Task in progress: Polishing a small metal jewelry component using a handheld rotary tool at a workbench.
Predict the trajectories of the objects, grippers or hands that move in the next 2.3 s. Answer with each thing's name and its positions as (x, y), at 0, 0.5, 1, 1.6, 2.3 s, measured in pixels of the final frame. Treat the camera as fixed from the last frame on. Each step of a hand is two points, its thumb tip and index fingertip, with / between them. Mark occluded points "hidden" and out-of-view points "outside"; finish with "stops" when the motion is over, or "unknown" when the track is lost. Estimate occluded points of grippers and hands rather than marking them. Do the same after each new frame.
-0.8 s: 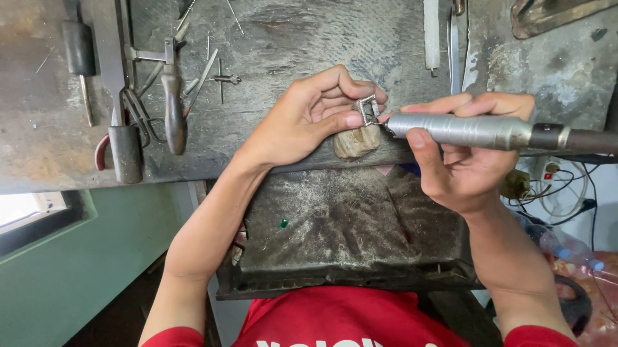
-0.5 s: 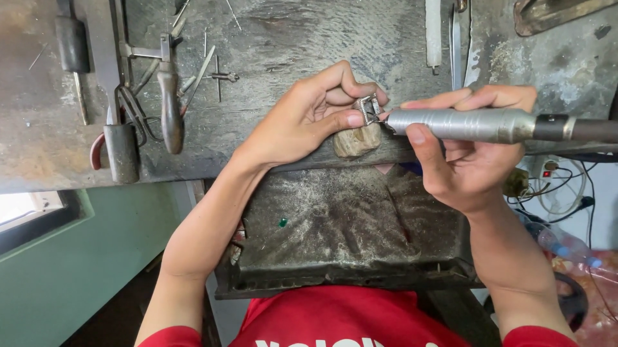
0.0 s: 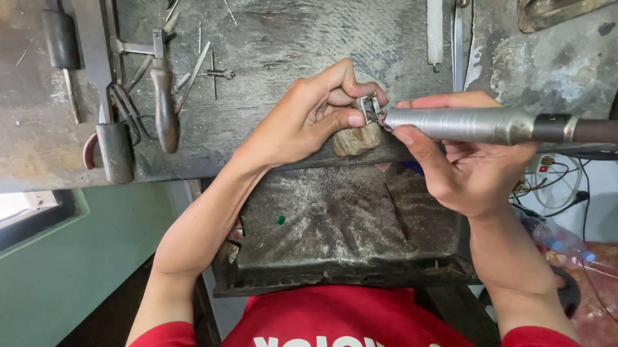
silver handheld rotary tool: (477, 125) (478, 124) (475, 123) (475, 124) (505, 129)
left hand: (367, 116)/(343, 105) (367, 115)/(341, 104) (367, 115)/(342, 104) (368, 115)/(343, 104) (363, 115)/(362, 104)
right hand: (401, 127)/(421, 109) (398, 125)/(422, 107) (396, 127)/(418, 107) (394, 126)/(416, 108) (431, 122)/(449, 108)

